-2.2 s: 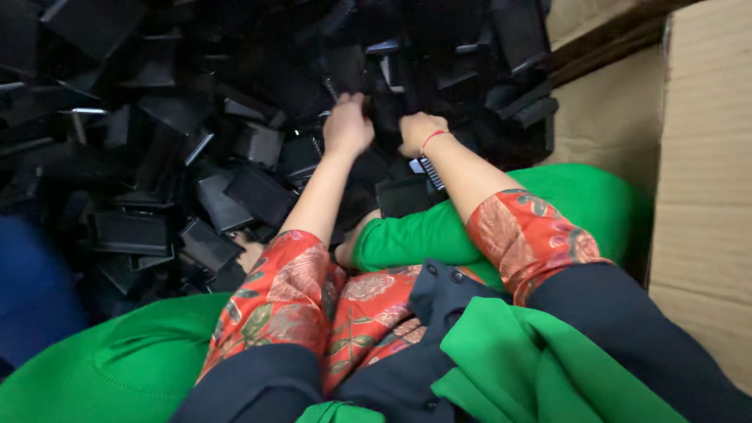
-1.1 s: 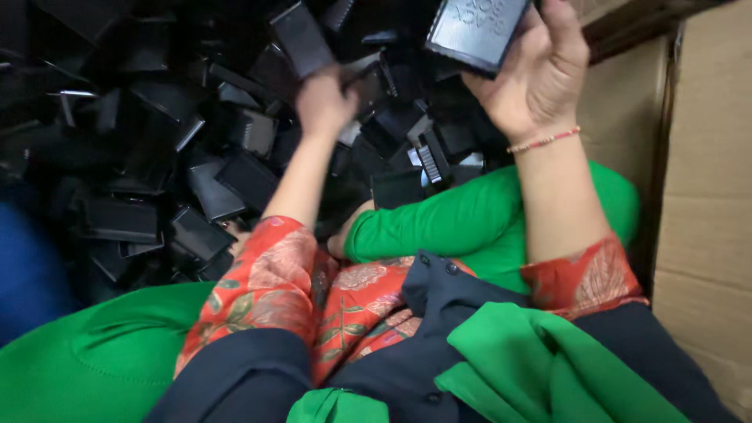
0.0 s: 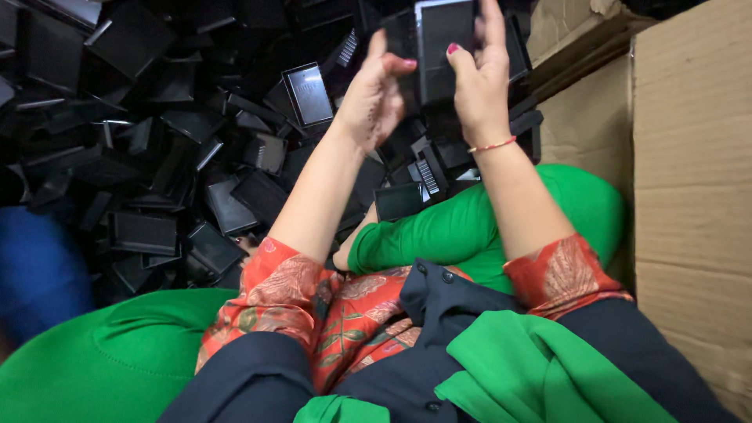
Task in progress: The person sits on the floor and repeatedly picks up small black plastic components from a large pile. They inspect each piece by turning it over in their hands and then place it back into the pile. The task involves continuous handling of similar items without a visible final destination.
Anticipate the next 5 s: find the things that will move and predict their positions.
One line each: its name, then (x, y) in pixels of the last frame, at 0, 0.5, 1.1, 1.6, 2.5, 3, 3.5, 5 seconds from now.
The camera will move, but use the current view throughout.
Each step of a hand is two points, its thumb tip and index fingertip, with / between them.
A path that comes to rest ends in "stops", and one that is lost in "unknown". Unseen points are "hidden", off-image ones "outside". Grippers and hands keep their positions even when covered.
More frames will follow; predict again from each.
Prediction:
black embossed ribbed case: (445, 52) (452, 50) (413, 70) hidden hidden hidden hidden hidden
black plastic inner tray: (402, 59) (409, 56) (400, 77) hidden hidden hidden hidden hidden
glossy black plastic tray: (308, 95) (308, 95) (308, 95) (308, 95) (308, 95) (306, 98) (387, 28) hidden
black ribbed plastic case: (344, 51) (344, 51) (344, 51) (344, 51) (371, 59) (438, 56) (428, 31) hidden
left hand: (399, 61)/(397, 19) (427, 77)/(418, 24) (432, 87)/(390, 25) unknown
right hand: (451, 49)/outside (450, 63)/(453, 1) (423, 109)/(415, 35) (424, 88)/(429, 43) (407, 89)/(425, 36) (462, 39)/(447, 45) (421, 53)/(446, 6) (430, 81)/(451, 14)

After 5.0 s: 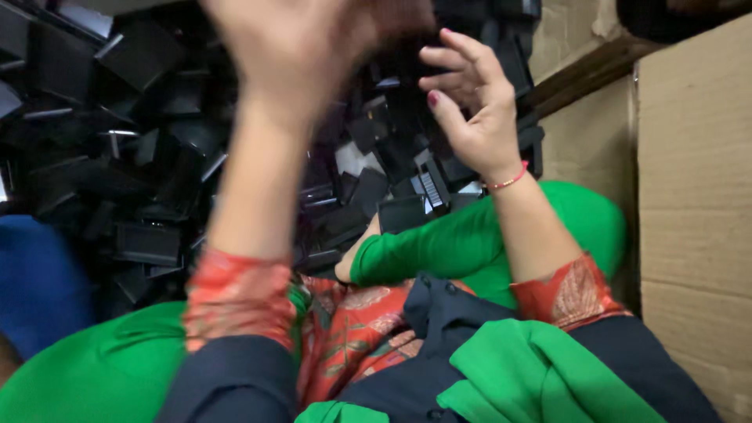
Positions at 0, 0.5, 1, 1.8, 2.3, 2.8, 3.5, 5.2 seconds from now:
black ribbed plastic case: hidden hidden (385, 60) (472, 75) (428, 65) (437, 58) (454, 58) hidden
black plastic inner tray: hidden hidden hidden (338, 72) (413, 66) (412, 62) (418, 69) hidden
right hand: (436, 99)/(457, 36) (451, 79)/(466, 41) (423, 96)/(440, 56) (474, 63)/(463, 56) (420, 91)/(440, 25) (451, 64)/(448, 26) (457, 69)/(456, 19) (484, 64)/(489, 37)

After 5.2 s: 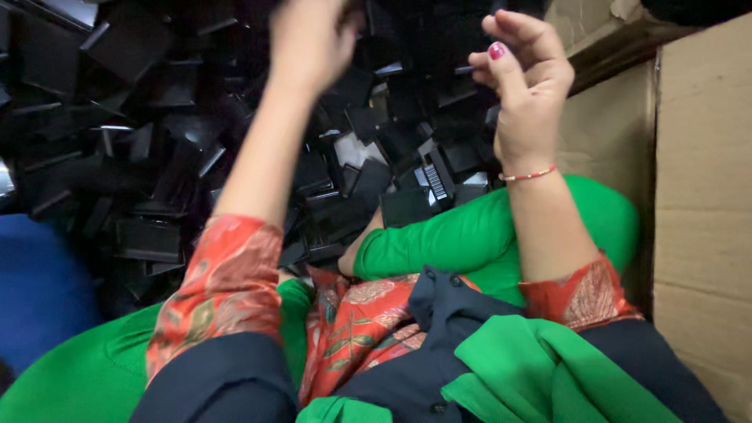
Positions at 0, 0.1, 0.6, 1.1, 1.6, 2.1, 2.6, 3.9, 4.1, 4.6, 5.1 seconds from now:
black ribbed plastic case: hidden (356, 64) (422, 61) (497, 84) (476, 68) (468, 48) (455, 49) hidden hidden hidden hidden
black plastic inner tray: hidden hidden hidden hidden (365, 109) (435, 60) (420, 52) hidden hidden hidden hidden
glossy black plastic case: hidden hidden hidden hidden hidden hidden hidden hidden (281, 81) (418, 99) (472, 70)
left hand: (360, 41)/(349, 23) (362, 80)/(353, 51) (408, 54)/(406, 50) (373, 125)/(362, 100) (360, 117)/(346, 95) (424, 43)/(423, 20) (425, 66)/(413, 8) (318, 61)/(309, 29) (297, 121)/(278, 89) (395, 72)/(393, 65) (258, 113)/(242, 100)
right hand: (493, 49)/(498, 19) (497, 47)/(503, 21) (440, 86)/(479, 20) (499, 39)/(519, 20) (461, 50)/(480, 26) (456, 48)/outside (443, 74)/outside (431, 83)/(439, 36) (422, 88)/(423, 47) (425, 98)/(415, 39) (512, 48)/(475, 37)

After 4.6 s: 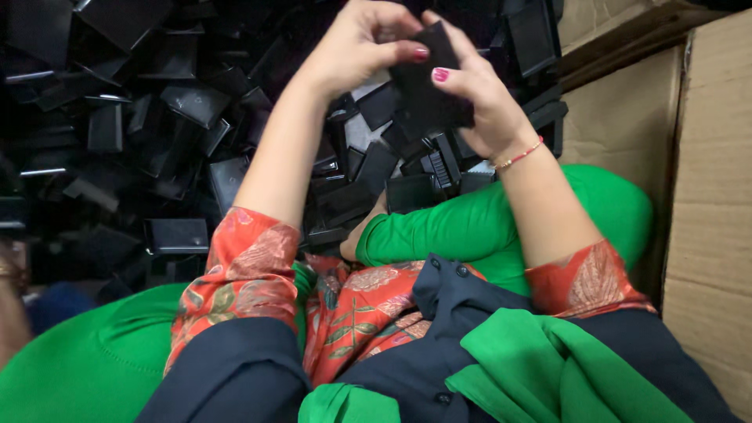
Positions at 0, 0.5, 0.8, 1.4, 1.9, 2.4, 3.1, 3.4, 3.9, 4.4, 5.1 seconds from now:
glossy black plastic case: (430, 80) (488, 50) (488, 57) (477, 64) (476, 68) (473, 71) (481, 61) (470, 67) (466, 56) (524, 10) (525, 18)
black plastic inner tray: hidden hidden hidden hidden hidden hidden hidden hidden (328, 59) (482, 10) (489, 21)
black plastic tray with logo: hidden hidden hidden hidden (327, 221) (327, 207) (337, 187) stops
left hand: (406, 51)/(405, 43) (261, 90)/(246, 76) (316, 166)/(300, 92) (344, 244)/(376, 219) (338, 287)/(347, 281) (308, 272)/(309, 267) (329, 46)/(336, 34) (306, 163)/(286, 133) (336, 111)/(337, 106) outside (488, 73)/outside
right hand: (439, 78)/(431, 15) (532, 28)/(493, 15) (522, 26)/(495, 23) (508, 30)/(493, 30) (504, 34)/(491, 32) (508, 34)/(492, 34) (502, 33)/(496, 25) (485, 42)/(486, 28) (477, 41)/outside (540, 11)/outside (522, 33)/outside

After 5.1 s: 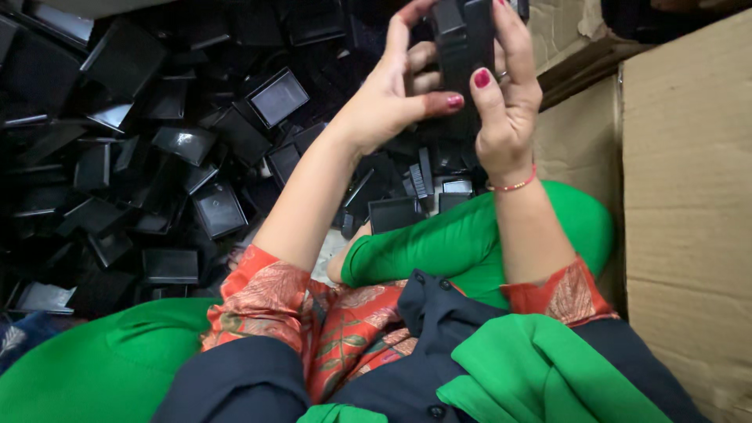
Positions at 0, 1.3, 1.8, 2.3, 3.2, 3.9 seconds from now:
black ribbed plastic case: hidden hidden hidden (328, 62) (443, 76) (472, 45)
black plastic inner tray: hidden hidden hidden hidden (395, 62) (435, 55)
right hand: (477, 69)/(498, 6) (436, 95)/(455, 41) (463, 73)/(475, 37) (436, 77)/(446, 42) (451, 94)/(454, 3) (462, 64)/(478, 3)

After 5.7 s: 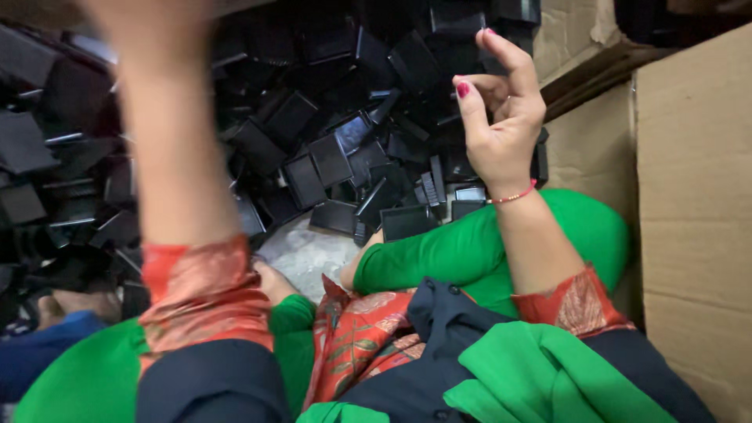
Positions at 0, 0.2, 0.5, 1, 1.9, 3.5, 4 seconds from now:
black notched plastic tray: hidden hidden (372, 89) (540, 78) (447, 78) hidden hidden
black ribbed plastic case: hidden hidden hidden (458, 85) (428, 86) hidden hidden
right hand: (464, 85)/(490, 44) (482, 75)/(503, 37) (479, 73)/(493, 43) (540, 62)/(554, 45) (449, 85)/(452, 32) (455, 88)/(459, 59) (440, 95)/(441, 71)

